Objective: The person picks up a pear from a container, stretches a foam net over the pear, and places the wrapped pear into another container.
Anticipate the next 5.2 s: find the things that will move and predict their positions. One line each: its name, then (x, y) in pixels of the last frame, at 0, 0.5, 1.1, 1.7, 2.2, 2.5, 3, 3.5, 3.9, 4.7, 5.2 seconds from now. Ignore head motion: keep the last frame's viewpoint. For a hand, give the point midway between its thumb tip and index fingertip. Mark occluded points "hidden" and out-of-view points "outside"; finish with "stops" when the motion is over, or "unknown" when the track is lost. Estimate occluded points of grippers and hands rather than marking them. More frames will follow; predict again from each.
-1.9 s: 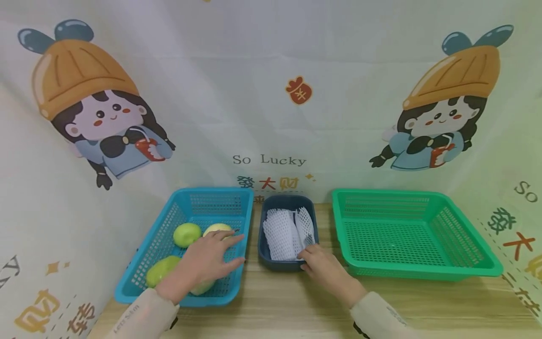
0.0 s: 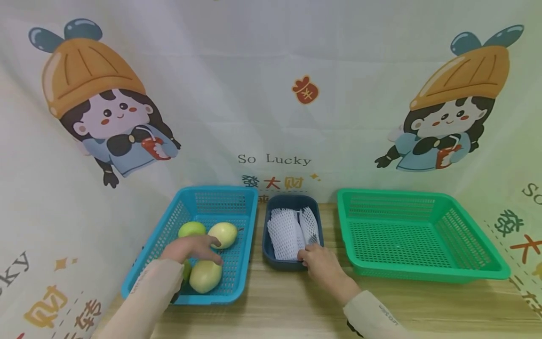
large yellow pear: (206, 276) (206, 276) (207, 275) (207, 276) (212, 269) (218, 261) (232, 250) (264, 269) (290, 297) (304, 312) (305, 316)
left hand: (219, 249) (217, 255) (216, 259) (215, 261) (219, 257) (224, 249) (236, 237) (266, 256) (289, 283) (301, 297) (302, 302)

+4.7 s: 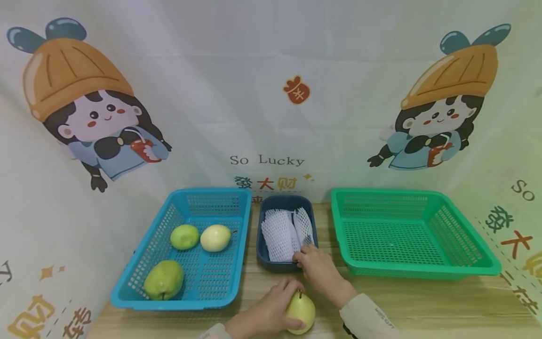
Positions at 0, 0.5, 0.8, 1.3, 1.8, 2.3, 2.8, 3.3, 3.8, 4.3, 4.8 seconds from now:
white foam net sleeve: (279, 236) (279, 236) (279, 236) (279, 236) (279, 236) (279, 236) (279, 236) (280, 234) (284, 227) (298, 227) (315, 242)
left hand: (296, 299) (297, 304) (298, 304) (288, 284) (272, 257) stops
right hand: (291, 255) (289, 255) (289, 255) (290, 255) (289, 255) (288, 246) (282, 227) (281, 233) (287, 227) (303, 230) (318, 245)

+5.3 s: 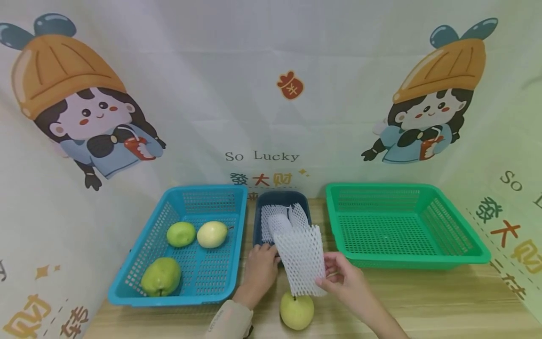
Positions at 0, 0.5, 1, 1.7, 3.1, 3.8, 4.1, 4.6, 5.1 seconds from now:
white foam net sleeve: (302, 261) (294, 271) (292, 279) (294, 287) (291, 288) (293, 295) (294, 297) (293, 301) (293, 303)
left hand: (272, 249) (270, 252) (275, 281) (282, 290) (281, 292) (281, 297) (281, 297) (283, 301) (285, 300)
right hand: (307, 263) (298, 271) (297, 278) (293, 284) (296, 294) (300, 300) (300, 301) (298, 302) (298, 307)

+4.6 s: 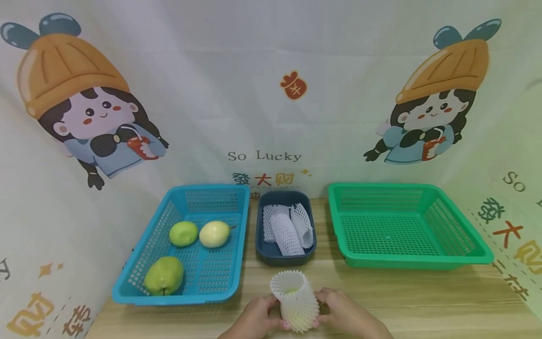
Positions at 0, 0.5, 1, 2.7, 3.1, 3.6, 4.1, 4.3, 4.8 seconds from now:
large yellow pear: (299, 310) (299, 310) (301, 308) (309, 303) (307, 304) (306, 305) stops
white foam net sleeve: (296, 300) (295, 303) (295, 300) (296, 305) (297, 304) (301, 306) (304, 308) stops
right hand: (301, 302) (301, 307) (294, 297) (300, 289) (302, 288) (307, 289) (309, 292) stops

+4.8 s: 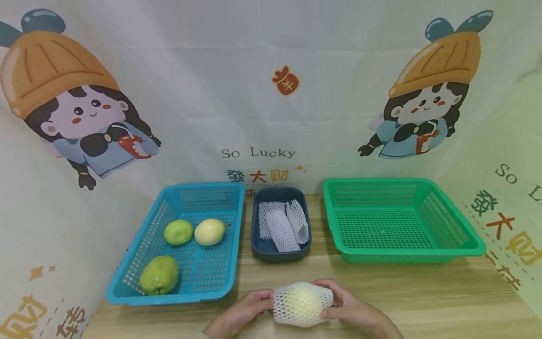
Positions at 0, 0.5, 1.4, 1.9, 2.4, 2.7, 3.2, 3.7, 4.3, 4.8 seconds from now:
large yellow pear: (302, 304) (302, 306) (304, 306) (306, 302) (306, 300) (305, 300) (306, 300) (307, 301) (308, 299) (319, 275)
white foam net sleeve: (302, 304) (302, 306) (302, 306) (304, 302) (304, 300) (303, 300) (305, 300) (305, 301) (306, 299) (316, 275)
left hand: (271, 296) (273, 293) (274, 294) (272, 287) (266, 287) (261, 271) (274, 248) (278, 246) stops
right hand: (307, 288) (308, 288) (288, 297) (293, 292) (293, 292) (293, 291) (293, 290) (294, 289) (297, 286) (309, 264)

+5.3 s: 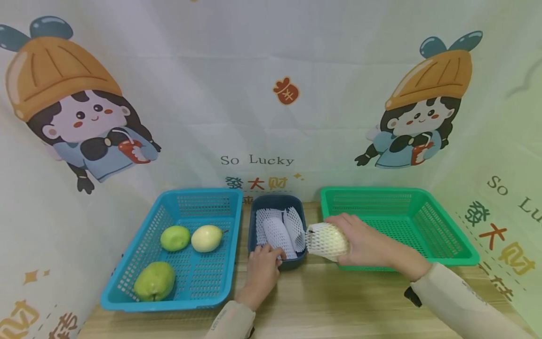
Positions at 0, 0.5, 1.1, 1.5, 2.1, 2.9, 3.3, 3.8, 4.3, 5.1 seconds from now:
large yellow pear: (334, 242) (352, 210) (363, 210) (356, 219) (353, 232) stops
white foam net sleeve: (331, 242) (350, 208) (361, 209) (354, 216) (352, 231) stops
right hand: (320, 234) (338, 206) (346, 206) (340, 213) (337, 225) (337, 223) (333, 219) (318, 224) (292, 250) (283, 253)

